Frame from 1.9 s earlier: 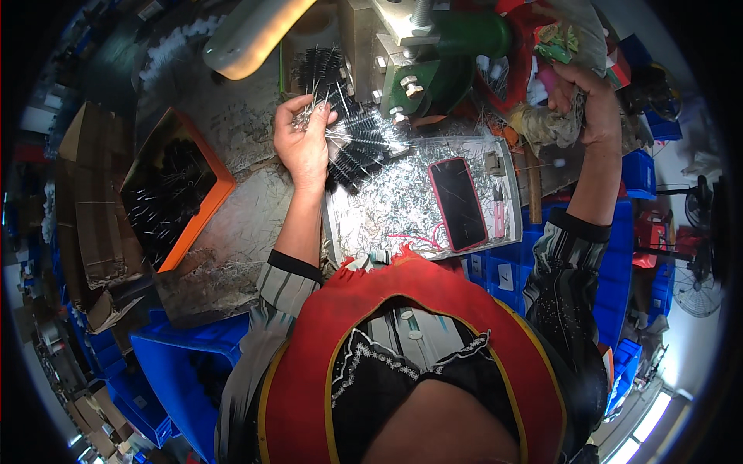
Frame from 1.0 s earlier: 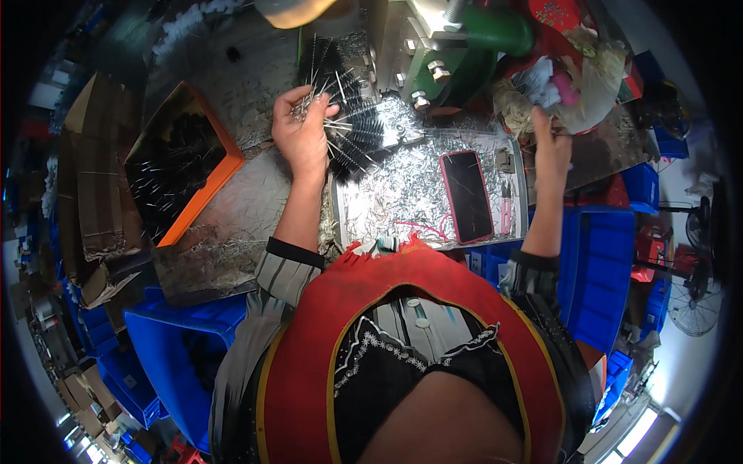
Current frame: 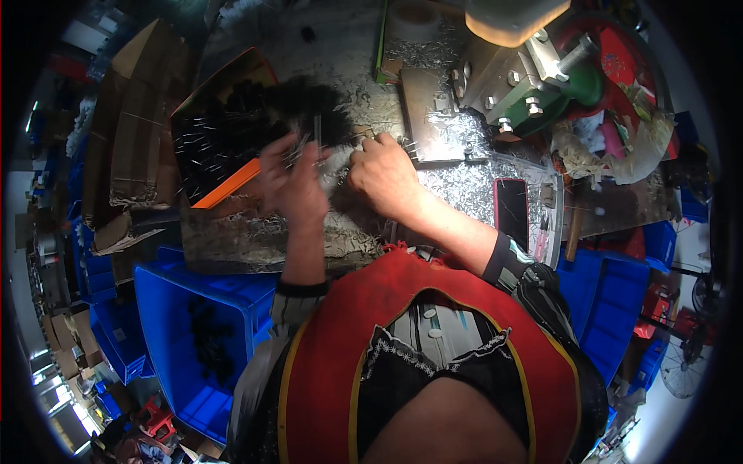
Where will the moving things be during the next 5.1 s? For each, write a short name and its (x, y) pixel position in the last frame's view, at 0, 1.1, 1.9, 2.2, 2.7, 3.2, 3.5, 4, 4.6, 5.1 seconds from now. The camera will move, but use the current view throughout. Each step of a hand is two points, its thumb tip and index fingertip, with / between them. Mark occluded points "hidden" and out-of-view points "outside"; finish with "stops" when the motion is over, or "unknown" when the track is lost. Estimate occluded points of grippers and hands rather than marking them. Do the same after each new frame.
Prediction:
bunch of black wire-stem brushes: (362, 157) (338, 171) (334, 173) (334, 174) (336, 174) (336, 174) (334, 173) (364, 155) (361, 116) (359, 125)
handful of black loop-handled brushes: hidden hidden hidden hidden (245, 103) (234, 105) (197, 89) (219, 68) (335, 150) (350, 153)
left hand: (305, 144)/(287, 138) (234, 124)/(232, 100) (226, 143)/(230, 124) (225, 130)/(233, 117) (231, 118)/(256, 96) (235, 103)/(247, 100) (212, 84)/(220, 80) (236, 83)/(237, 64) (342, 139)/(339, 130) (368, 146)/(350, 121)
right hand: (363, 181)/(365, 181) (339, 179)/(345, 176) (332, 182)/(341, 171) (333, 183)/(341, 171) (335, 184)/(340, 172) (334, 183)/(340, 171) (335, 183)/(339, 170) (355, 155)/(353, 156) (358, 106)/(349, 97) (352, 100)/(347, 107)

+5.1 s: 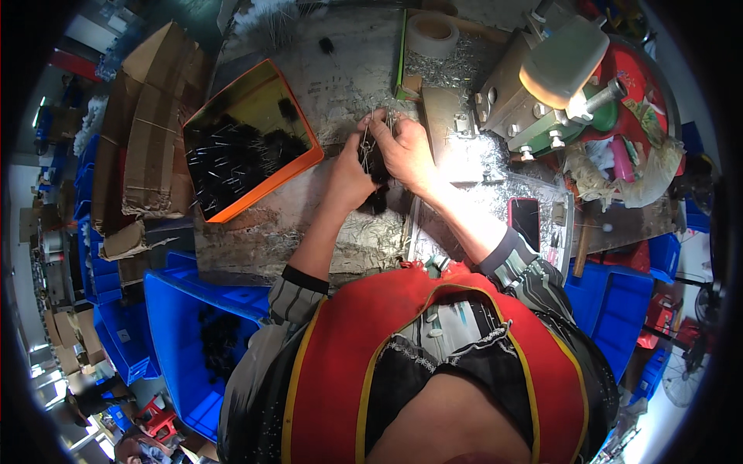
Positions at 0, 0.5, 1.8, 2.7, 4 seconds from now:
bunch of black wire-stem brushes: (381, 145) (388, 138) (368, 159) (372, 176) (390, 178)
handful of black loop-handled brushes: (369, 172) (363, 174) (345, 178) (346, 175) hidden
left hand: (388, 165)/(370, 139) (377, 161)/(369, 150) (350, 167)/(330, 131) (374, 167)/(341, 130) (404, 190)/(372, 128)
right hand: (375, 120)/(368, 127) (380, 124)/(373, 123) (363, 146)/(361, 139) (360, 166)/(363, 163) (399, 154)/(391, 155)

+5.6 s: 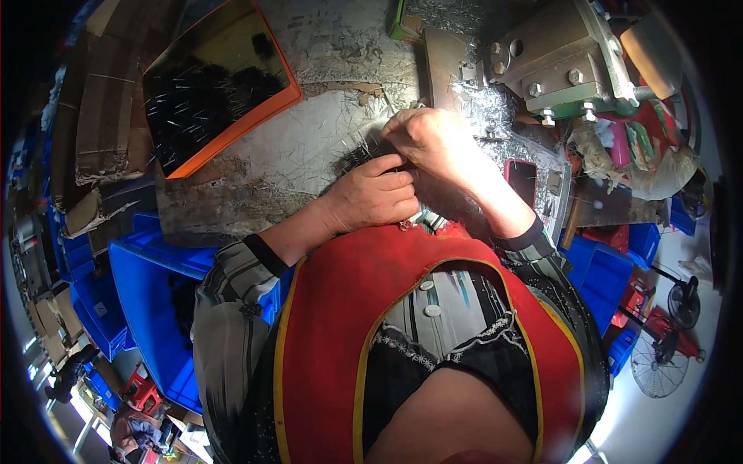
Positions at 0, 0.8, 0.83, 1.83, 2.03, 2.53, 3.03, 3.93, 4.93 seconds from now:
bunch of black wire-stem brushes: (377, 160) (382, 161) (382, 161) (335, 112) (350, 102) (362, 116) (340, 98) (404, 91) (433, 105)
left hand: (404, 202)/(401, 204) (405, 208)/(401, 208) (403, 207)/(401, 207) (347, 117)/(348, 105) (357, 103)/(359, 87) (382, 123)/(375, 102) (372, 119)/(358, 93) (397, 86)/(391, 78) (434, 76)/(428, 72)
right hand: (398, 138)/(396, 135) (378, 154)/(368, 146) (379, 153)/(369, 145) (389, 102)/(398, 102) (381, 98)/(388, 101) (373, 102)/(395, 104) (322, 109)/(337, 105) (403, 127)/(431, 84) (614, 150)/(612, 153)

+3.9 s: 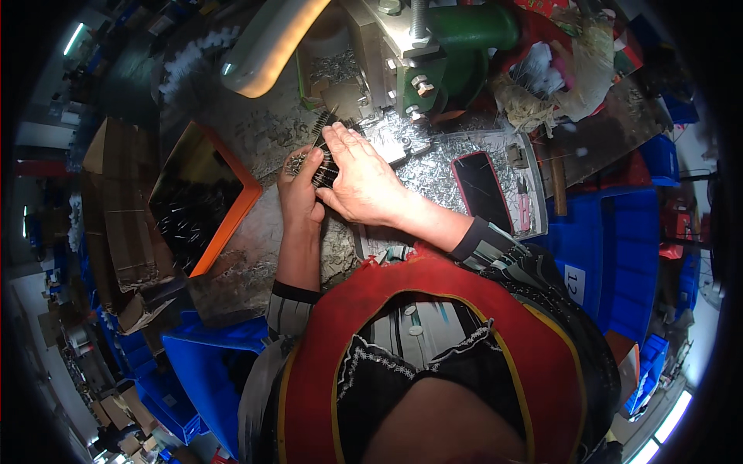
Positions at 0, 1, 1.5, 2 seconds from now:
bunch of black wire-stem brushes: (319, 157) (353, 153) stops
left hand: (316, 154)/(312, 148) (339, 130)/(337, 128) stops
right hand: (327, 187)/(331, 142) (540, 86)/(539, 90) (544, 89)/(542, 94) (556, 83)/(551, 77)

